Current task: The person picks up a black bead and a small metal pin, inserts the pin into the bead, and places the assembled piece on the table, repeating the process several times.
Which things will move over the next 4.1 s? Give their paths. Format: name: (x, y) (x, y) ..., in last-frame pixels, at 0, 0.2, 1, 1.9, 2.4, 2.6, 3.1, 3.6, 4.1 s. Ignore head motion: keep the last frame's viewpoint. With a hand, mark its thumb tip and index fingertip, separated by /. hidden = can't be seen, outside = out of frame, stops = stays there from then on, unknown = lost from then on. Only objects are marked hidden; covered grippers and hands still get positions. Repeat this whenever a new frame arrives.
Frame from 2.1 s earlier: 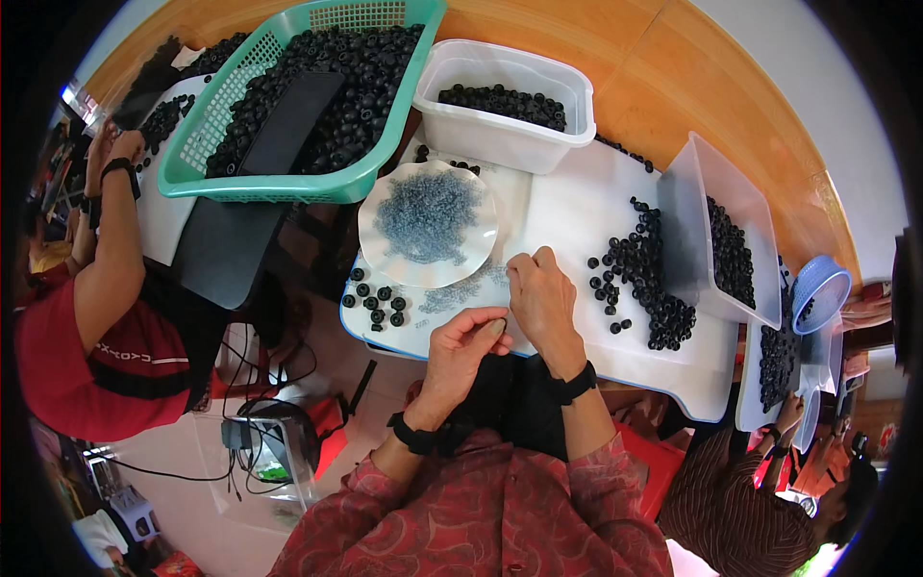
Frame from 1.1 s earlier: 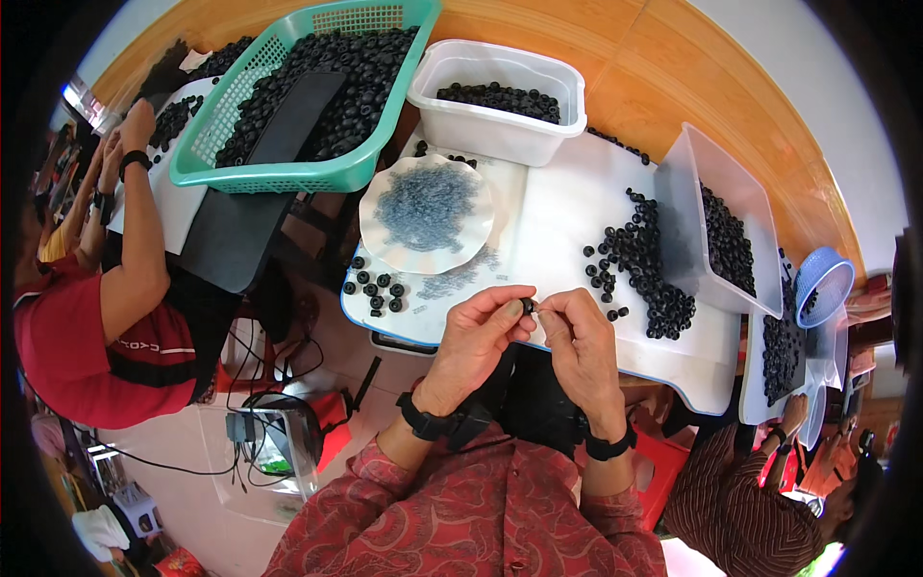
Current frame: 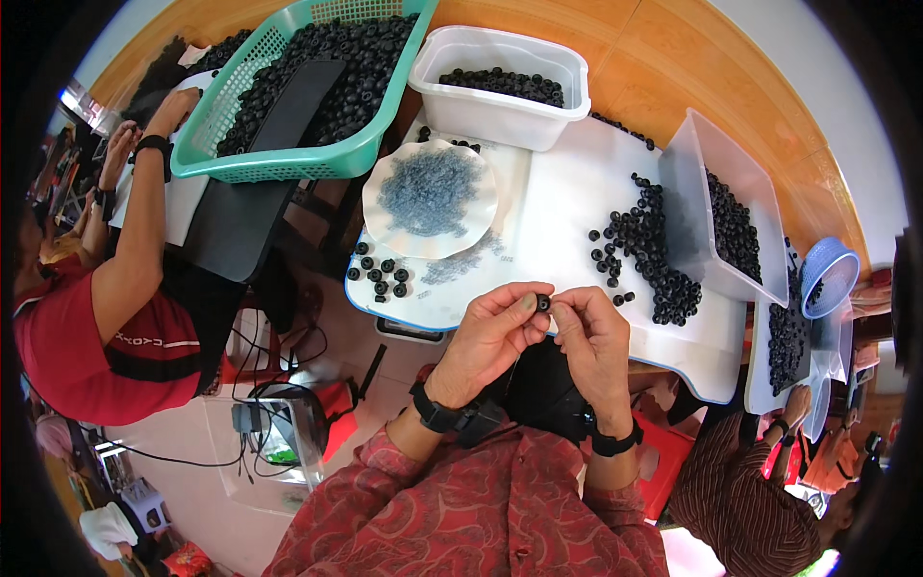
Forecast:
right hand: (557, 309)/(560, 305) (553, 310)/(559, 305) (558, 320)/(560, 302) (559, 319)/(562, 300) (557, 319)/(559, 302) (555, 320)/(558, 305) (548, 322)/(554, 306) stops

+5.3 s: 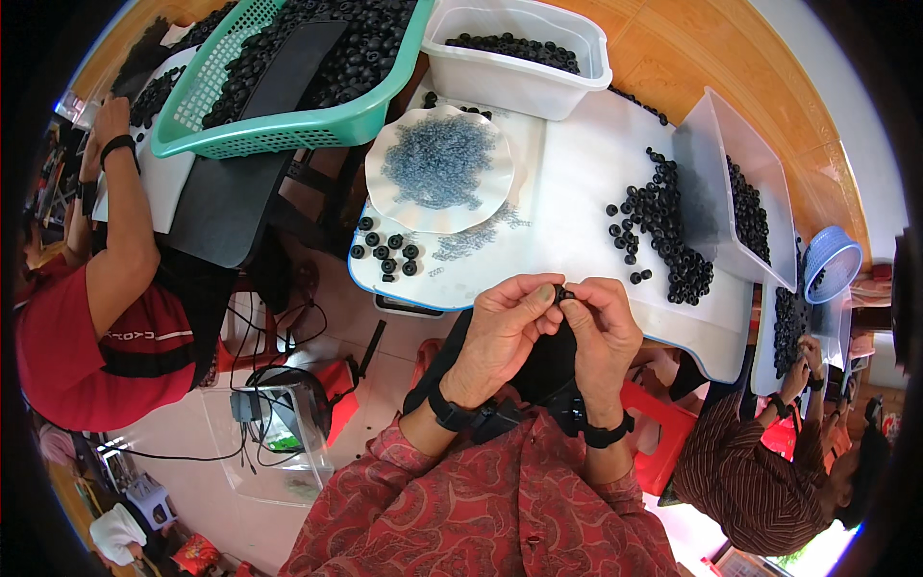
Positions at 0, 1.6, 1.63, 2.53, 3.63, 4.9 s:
left hand: (544, 289)/(558, 276) (544, 279)/(550, 274) (544, 275)/(550, 270) (543, 256)/(546, 249) (553, 287)/(552, 266) (550, 281)/(552, 263)
right hand: (565, 301)/(571, 290) (554, 291)/(557, 287) (552, 287)/(555, 283) (557, 265)/(555, 261) (530, 276)/(517, 243) (538, 276)/(533, 240)

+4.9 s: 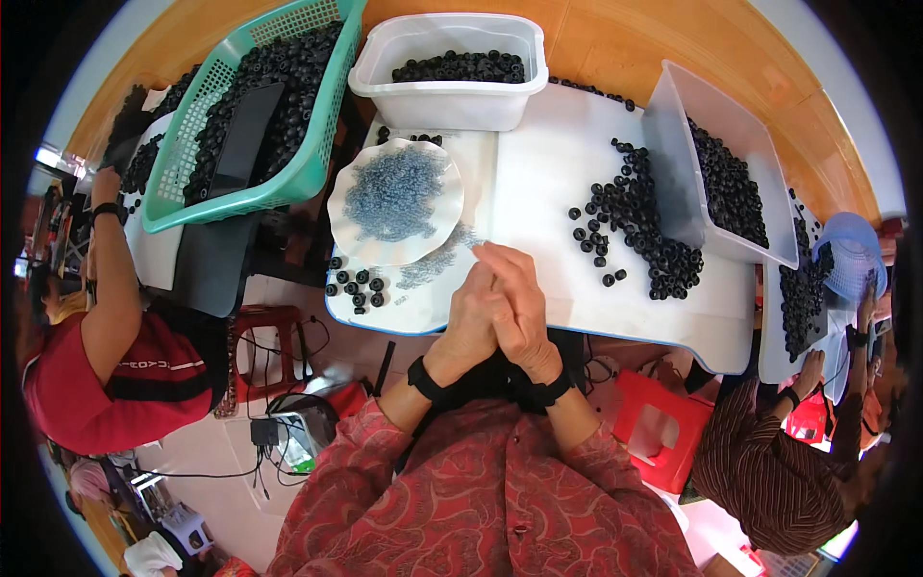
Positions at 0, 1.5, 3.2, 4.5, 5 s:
small metal pin: hidden hidden hidden (533, 281) (568, 296)
left hand: (517, 294)/(517, 276) (503, 111)/(503, 99) (466, 246)/(467, 232) (532, 270)/(531, 276) (566, 269)/(560, 266)
right hand: (494, 293)/(486, 258) (545, 276)/(545, 269) (545, 278)/(543, 270) (536, 287)/(544, 277) (571, 304)/(576, 297)

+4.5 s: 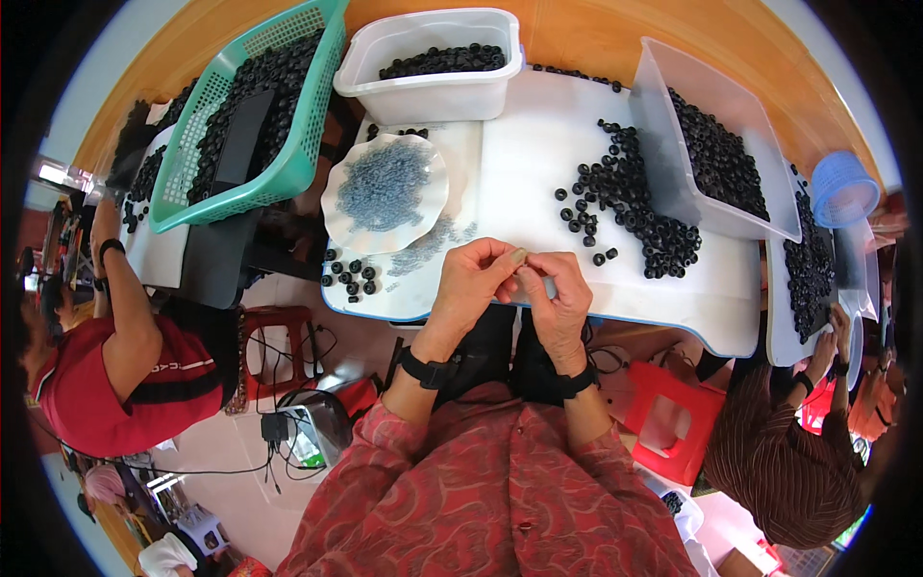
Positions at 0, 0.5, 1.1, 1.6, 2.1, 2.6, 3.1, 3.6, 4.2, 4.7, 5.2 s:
small metal pin: (521, 264) (558, 278) (563, 277) (567, 277) (566, 275) (549, 272) hidden hidden hidden hidden hidden
black bead: (567, 213) (567, 213) (558, 228) (551, 240) (536, 257) (535, 265) (536, 274) (534, 285) (529, 282) (525, 279) (522, 277)
left hand: (519, 253)/(520, 259) (555, 251)/(550, 249) (573, 238)/(570, 221) (544, 245)/(552, 228) (530, 262)/(542, 241) (526, 266)/(537, 248) (528, 274)/(538, 261) (525, 284)/(538, 274) (521, 280)/(534, 270) (515, 278)/(527, 270) (513, 277)/(527, 267)
right hand: (525, 270)/(531, 259) (562, 286)/(566, 279) (567, 289)/(570, 280) (568, 285)/(570, 280) (569, 286)/(571, 281) (555, 280)/(558, 268) (550, 282)/(553, 273) (540, 289)/(542, 285) (537, 280)/(540, 281) (614, 226)/(611, 216) (607, 229)/(605, 221)

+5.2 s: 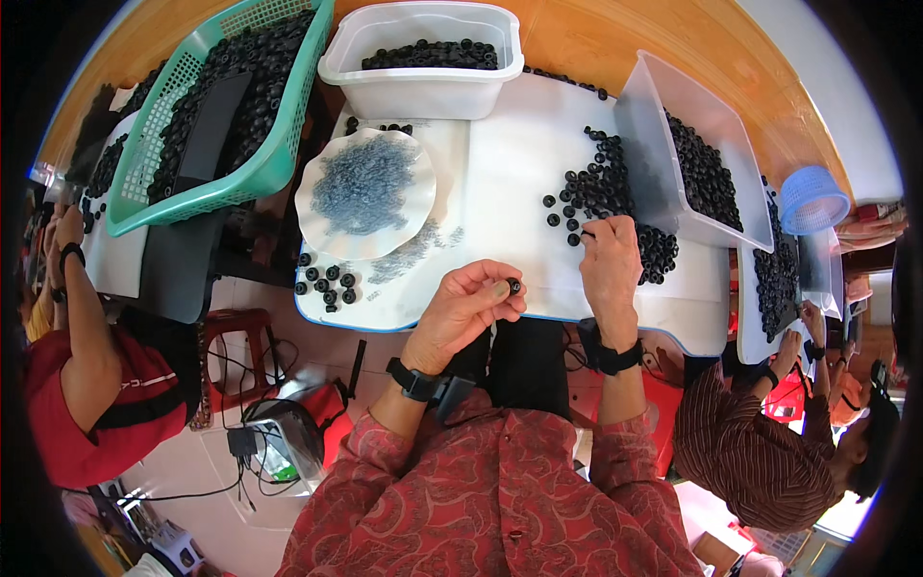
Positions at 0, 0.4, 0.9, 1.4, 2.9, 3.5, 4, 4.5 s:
small black cap with metal pin: (586, 235) (554, 268) (532, 278) (527, 278) hidden hidden hidden hidden
left hand: (502, 286)/(516, 275) (502, 278)/(517, 268) (501, 276)/(516, 265) (502, 277)/(517, 264) (510, 268)/(513, 259) (505, 237)/(507, 229) (504, 250)/(501, 246) unknown
right hand: (590, 236)/(588, 228) (556, 275)/(557, 263) (533, 288)/(538, 274) (530, 286)/(532, 274) (522, 278)/(520, 269) (512, 244)/(512, 239) (525, 239)/(528, 223) (481, 243)/(478, 215)

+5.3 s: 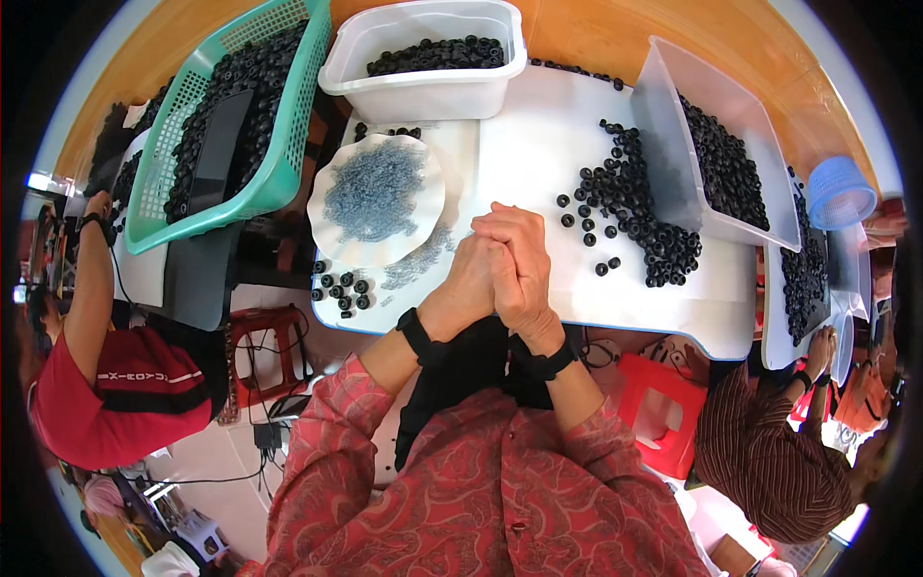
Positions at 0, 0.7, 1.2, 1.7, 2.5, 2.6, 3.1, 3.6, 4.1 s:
right hand: (490, 247)/(482, 232) (489, 270)/(478, 252) (489, 269)/(479, 256) (528, 247)/(518, 232) (541, 246)/(530, 231) (540, 247)/(529, 231) (532, 248)/(529, 236) stops

